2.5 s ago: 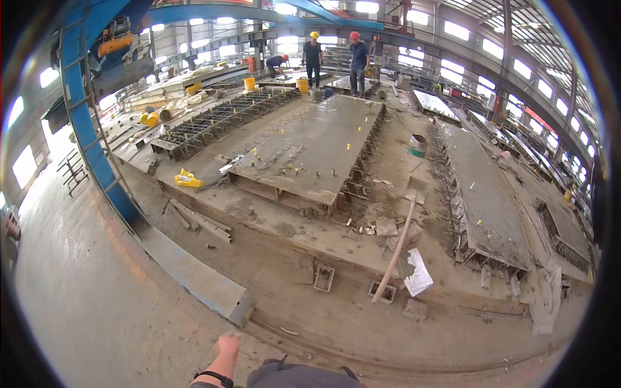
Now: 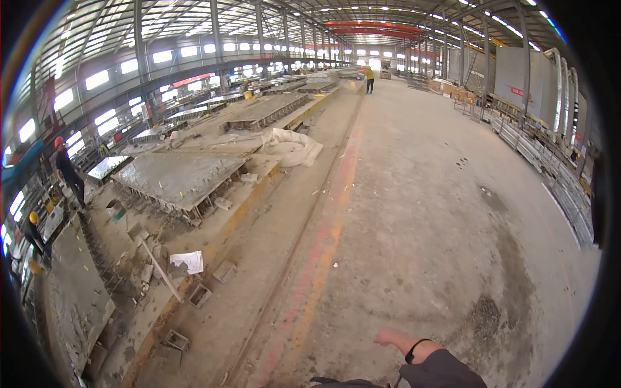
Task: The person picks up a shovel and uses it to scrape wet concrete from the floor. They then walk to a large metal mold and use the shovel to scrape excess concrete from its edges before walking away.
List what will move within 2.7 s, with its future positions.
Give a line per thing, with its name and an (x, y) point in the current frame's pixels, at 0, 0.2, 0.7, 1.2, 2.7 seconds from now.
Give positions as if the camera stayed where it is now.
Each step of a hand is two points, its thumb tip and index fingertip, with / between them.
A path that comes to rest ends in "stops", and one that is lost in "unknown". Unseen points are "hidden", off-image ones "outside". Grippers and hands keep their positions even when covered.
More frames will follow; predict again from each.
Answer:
left hand: (230, 387)/(230, 387) (264, 355)/(265, 350) (343, 376)/(343, 365) outside/(408, 380) unknown
right hand: (377, 341)/(379, 342) (353, 318)/(356, 317) (272, 281)/(277, 278) (282, 286)/(286, 283) outside

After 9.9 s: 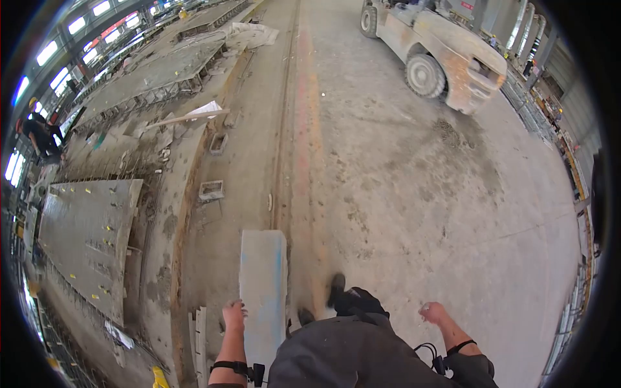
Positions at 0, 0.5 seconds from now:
left hand: (240, 303)/(241, 302) (249, 229)/(249, 231)
right hand: (420, 311)/(423, 313) (413, 198)/(418, 202)

